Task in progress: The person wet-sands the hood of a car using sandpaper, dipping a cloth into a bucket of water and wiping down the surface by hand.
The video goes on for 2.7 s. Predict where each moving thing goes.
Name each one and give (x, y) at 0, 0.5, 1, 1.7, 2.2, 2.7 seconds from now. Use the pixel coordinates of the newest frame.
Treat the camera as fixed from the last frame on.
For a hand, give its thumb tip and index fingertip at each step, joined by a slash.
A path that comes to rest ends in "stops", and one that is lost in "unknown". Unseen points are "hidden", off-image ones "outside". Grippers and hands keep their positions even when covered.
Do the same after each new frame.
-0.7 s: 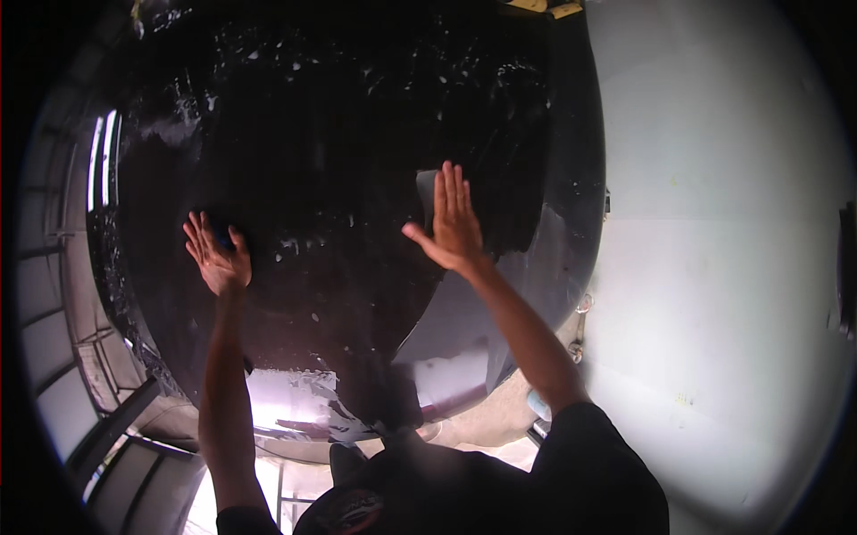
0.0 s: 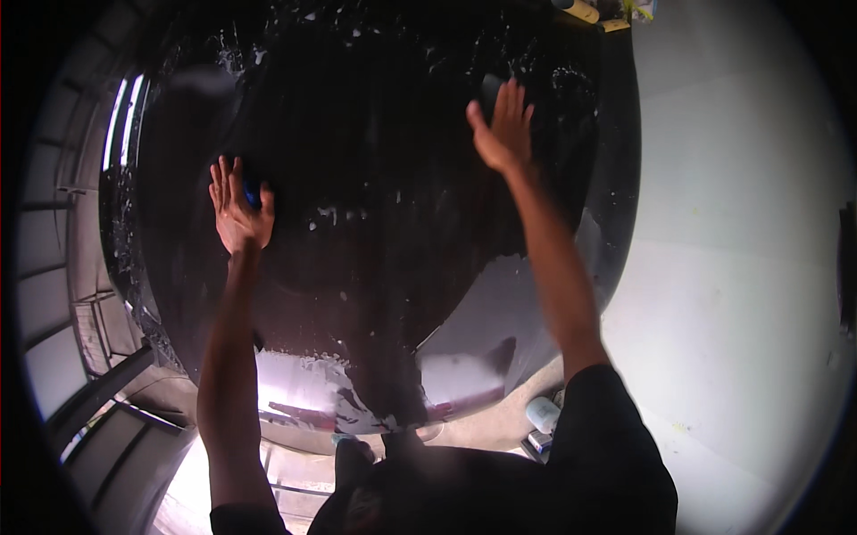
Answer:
gray sandpaper sheet: (498, 102) (460, 122) (419, 176) (400, 79) (393, 82) (400, 100)
left hand: (261, 183)/(237, 156) (264, 182)/(239, 156) (267, 184)/(242, 156) (269, 183)/(244, 155) (271, 185)/(244, 156) (285, 180)/(249, 153)
right hand: (461, 117)/(506, 91) (423, 144)/(472, 109) (389, 196)/(433, 150) (375, 106)/(407, 70) (372, 98)/(404, 68) (382, 121)/(411, 83)

